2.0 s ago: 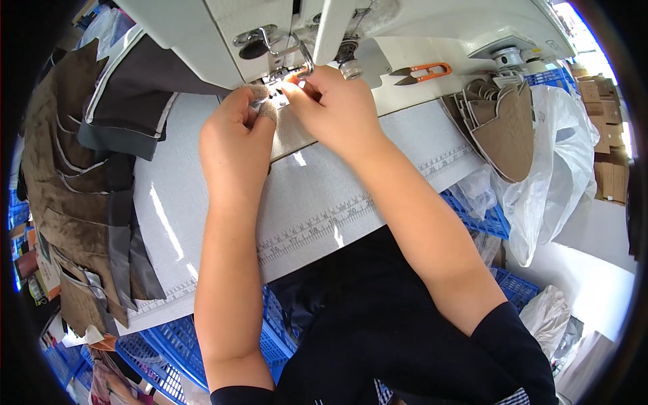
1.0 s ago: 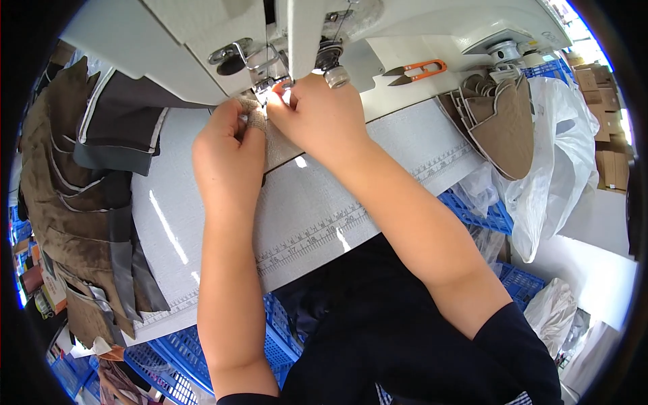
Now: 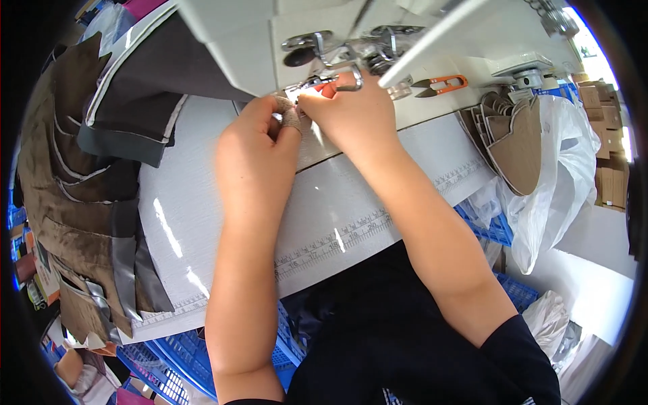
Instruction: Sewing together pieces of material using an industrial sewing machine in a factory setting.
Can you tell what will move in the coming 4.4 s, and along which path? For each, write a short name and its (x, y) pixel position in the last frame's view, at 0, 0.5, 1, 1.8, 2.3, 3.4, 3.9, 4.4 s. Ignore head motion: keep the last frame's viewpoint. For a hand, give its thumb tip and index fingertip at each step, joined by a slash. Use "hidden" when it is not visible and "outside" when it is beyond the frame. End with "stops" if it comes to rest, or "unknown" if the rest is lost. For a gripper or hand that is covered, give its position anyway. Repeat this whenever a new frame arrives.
left hand: (289, 122)/(284, 109) (297, 125)/(291, 119) stops
right hand: (303, 97)/(321, 95) (308, 98)/(331, 115) (306, 97)/(329, 112) (305, 99)/(328, 114) (305, 95)/(326, 105) (302, 102)/(329, 111) stops

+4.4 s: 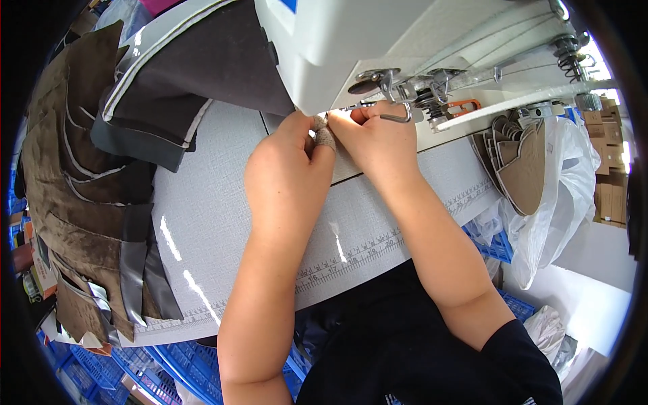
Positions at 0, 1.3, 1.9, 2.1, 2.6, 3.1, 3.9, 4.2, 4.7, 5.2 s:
left hand: (319, 144)/(313, 134) (319, 147)/(314, 134) (320, 146)/(314, 135) (322, 144)/(315, 133) (310, 135)/(303, 120) (302, 126)/(292, 116) (307, 135)/(297, 119) (317, 135)/(308, 127) (339, 169)/(343, 155) (332, 151)/(327, 148)
right hand: (326, 115)/(351, 127) (324, 114)/(350, 132) (324, 113)/(350, 129) (327, 113)/(344, 119) (324, 121)/(339, 120) (325, 124)/(333, 118) (326, 117)/(348, 118) (337, 120)/(344, 127) (384, 189)/(379, 177) (579, 90)/(565, 83)

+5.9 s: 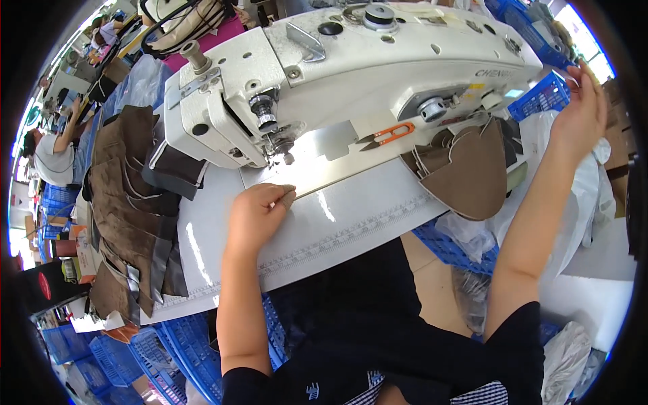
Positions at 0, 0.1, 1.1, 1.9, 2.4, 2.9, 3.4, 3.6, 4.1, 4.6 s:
left hand: (290, 198)/(284, 200) (287, 204)/(285, 198) (263, 167)/(256, 168) (262, 166)/(258, 162) (263, 165)/(258, 162) unknown
right hand: (588, 79)/(580, 62) (533, 163)/(500, 142) (281, 162)/(288, 159) (277, 164)/(286, 160) (277, 165)/(289, 164) (275, 159)/(284, 151) (273, 160)/(285, 155) (272, 161)/(285, 157) (276, 159)/(288, 162) (269, 161)/(287, 160)

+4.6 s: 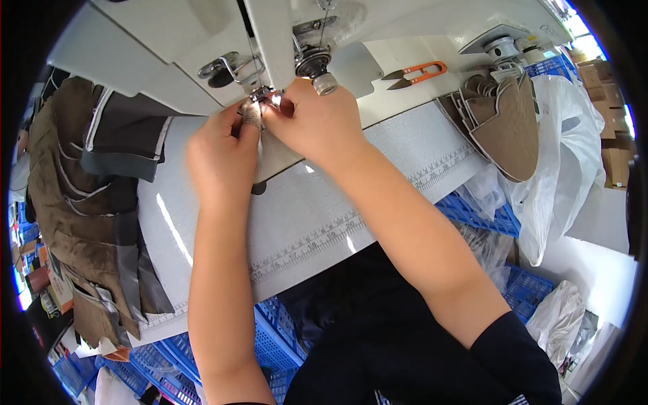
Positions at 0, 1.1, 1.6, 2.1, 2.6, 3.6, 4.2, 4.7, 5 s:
left hand: (251, 119)/(242, 102) (155, 149)/(162, 147) (251, 147)/(242, 153) (208, 133)/(193, 138) (240, 153)/(235, 141) (241, 131)/(232, 127) (248, 140)/(243, 134) (244, 140)/(240, 132) (231, 133)/(223, 131)
right hand: (260, 107)/(286, 104) (284, 102)/(286, 88) (275, 130)/(262, 120) (283, 125)/(285, 122) (303, 104)/(301, 97) (273, 131)/(297, 124) (289, 147)/(302, 145) (285, 140)/(282, 140) (283, 142)/(285, 143)

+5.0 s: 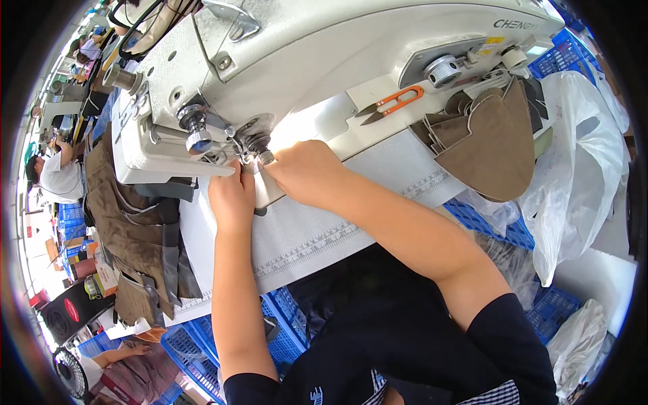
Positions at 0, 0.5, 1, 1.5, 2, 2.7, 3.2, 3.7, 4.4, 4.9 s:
left hand: (246, 167)/(240, 165) (221, 151)/(221, 148) (174, 181)/(172, 171) (242, 174)/(237, 173) (256, 190)/(258, 178) (262, 199)/(264, 180) (261, 197)/(262, 179) (258, 199)/(261, 181) (254, 195)/(257, 177) (254, 189)/(256, 173)
right hand: (282, 174)/(284, 175) (291, 148)/(293, 146) (282, 146)/(285, 144) (285, 147)/(287, 146) (303, 170)/(296, 164) (306, 170)/(292, 164) (306, 172)/(293, 166) (305, 171)/(292, 165) (302, 169)/(287, 161) (303, 169)/(287, 158)

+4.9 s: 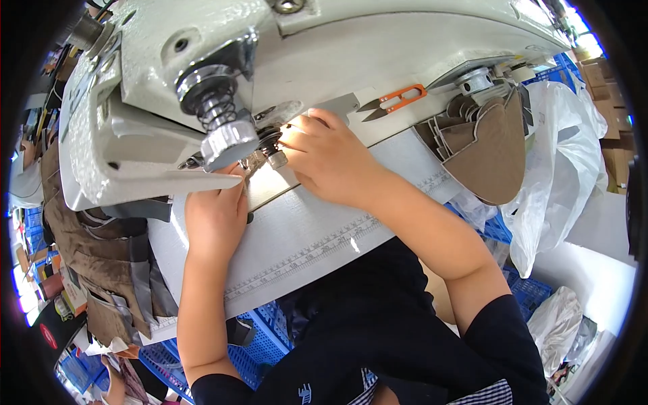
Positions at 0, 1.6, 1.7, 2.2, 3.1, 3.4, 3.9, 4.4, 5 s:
orange thread snips: (393, 102) (393, 102) (393, 102) (393, 102) (393, 102) (393, 102) (401, 100) (351, 157) (256, 274)
dark gray and brown fabric piece with pale edging: (140, 209) (140, 209) (140, 209) (140, 209) (112, 191) (107, 188) (100, 187) (107, 181) (109, 191)
left hand: (234, 191)/(238, 173) (224, 169)/(225, 159) (224, 168)/(225, 158) (225, 170)/(229, 154) (200, 194)/(199, 168) (201, 195)/(206, 162) (203, 189)/(208, 157) (216, 176)/(211, 159) (214, 162)/(206, 159)
right hand: (294, 168)/(276, 155) (285, 154)/(273, 140) (284, 153)/(272, 139) (284, 151)/(271, 136) (292, 153)/(293, 133) (291, 149)/(296, 130) (404, 124)/(389, 101) (342, 164)/(334, 152) (234, 285)/(223, 258)

